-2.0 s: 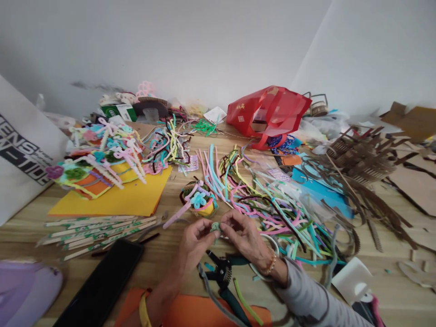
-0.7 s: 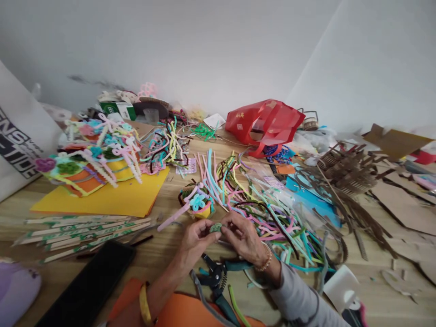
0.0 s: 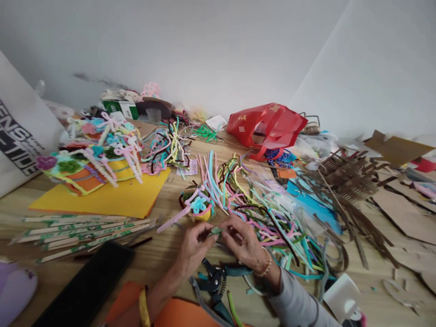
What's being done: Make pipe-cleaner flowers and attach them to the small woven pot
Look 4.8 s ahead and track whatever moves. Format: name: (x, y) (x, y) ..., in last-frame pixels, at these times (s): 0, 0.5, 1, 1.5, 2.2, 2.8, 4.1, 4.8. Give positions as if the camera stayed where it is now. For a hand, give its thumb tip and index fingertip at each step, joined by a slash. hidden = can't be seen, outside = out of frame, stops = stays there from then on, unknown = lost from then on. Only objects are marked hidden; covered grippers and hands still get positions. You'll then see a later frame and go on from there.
light green pipe-cleaner flower: (216, 232) (216, 234) (216, 240) (220, 231) (224, 232) (223, 236) (219, 237) (218, 234)
left hand: (218, 237)/(219, 237) (220, 239)/(216, 241) (219, 240)/(215, 244) (220, 235)/(221, 233) (220, 237)/(219, 250) (222, 238)/(222, 239) (222, 237)/(220, 240) (220, 234)/(218, 236)

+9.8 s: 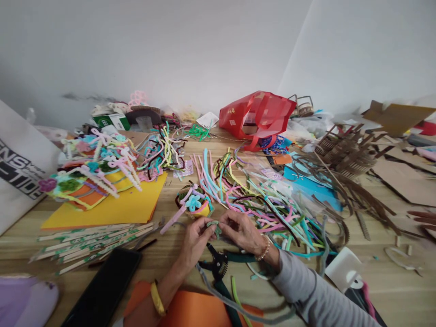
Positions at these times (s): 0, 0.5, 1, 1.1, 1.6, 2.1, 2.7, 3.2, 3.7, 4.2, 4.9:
left hand: (217, 226)/(217, 228) (217, 227)/(216, 232) (219, 230)/(218, 225) (218, 228)/(217, 227) (220, 231)/(216, 237) (221, 231)/(222, 229) (221, 231)/(220, 234) (218, 225)/(218, 229) (217, 227)/(215, 228) (217, 228)/(216, 230) (219, 229)/(212, 238)

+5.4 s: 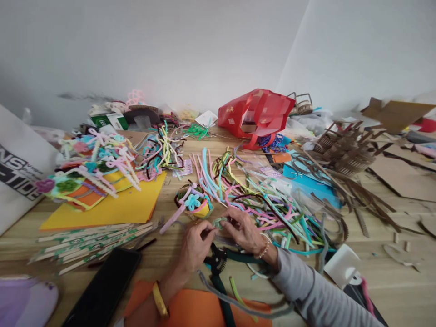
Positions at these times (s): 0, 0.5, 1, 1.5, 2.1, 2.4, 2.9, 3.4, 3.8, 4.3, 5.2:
left hand: (215, 229)/(213, 238) (214, 229)/(212, 239) (210, 231)/(210, 241) (213, 231)/(213, 243) (217, 228)/(214, 225) (216, 227)/(212, 226) (217, 226)/(216, 228) stops
right hand: (222, 222)/(220, 224) (222, 223)/(220, 224) (222, 224)/(220, 226) (222, 224)/(218, 224) (219, 226)/(218, 226) (221, 224)/(219, 226) (221, 224)/(220, 228) (221, 227)/(224, 234) (223, 232)/(226, 237) (220, 228)/(225, 235) (219, 230)/(226, 237)

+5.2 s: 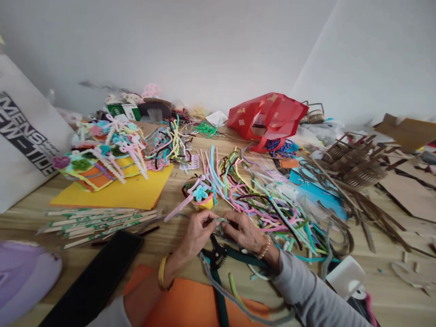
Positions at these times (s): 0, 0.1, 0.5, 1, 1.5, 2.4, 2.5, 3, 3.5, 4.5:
light green pipe-cleaner flower: (219, 223) (219, 222) (219, 219) (220, 218) (222, 217) (223, 216) (222, 217) (223, 217) (228, 208) (218, 222)
left hand: (220, 222)/(220, 225) (219, 222)/(220, 224) (222, 222)/(220, 216) (221, 219)/(219, 220) (220, 216)/(220, 220) (221, 218)/(219, 222) (222, 221)/(220, 220) (221, 223)/(218, 225) (216, 221)/(218, 222) (192, 197)/(189, 180)
right hand: (222, 225)/(228, 233) (222, 224)/(229, 232) (223, 218)/(223, 222) (222, 221)/(222, 221) (225, 217)/(226, 221) (225, 216)/(226, 221) (225, 216)/(225, 220) (225, 218)/(225, 219) (231, 209)/(230, 211) (221, 223)/(217, 222)

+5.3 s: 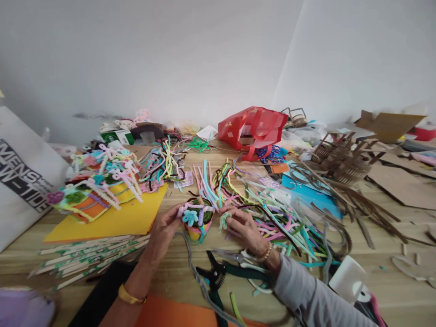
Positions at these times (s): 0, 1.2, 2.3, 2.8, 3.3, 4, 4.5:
light green pipe-cleaner flower: (224, 220) (223, 224) (212, 215) (212, 216) (210, 219) (207, 222) (206, 225)
small woven pot with blue flower: (196, 222) (203, 221) stops
left hand: (188, 214)/(191, 204) (189, 216)/(188, 202) (205, 230)/(189, 203) stops
right hand: (227, 220)/(224, 223) (227, 224)/(224, 230) (221, 218)/(215, 216) (222, 218)/(214, 216) (220, 221)/(211, 218) (215, 220)/(207, 222) (214, 223)/(209, 221)

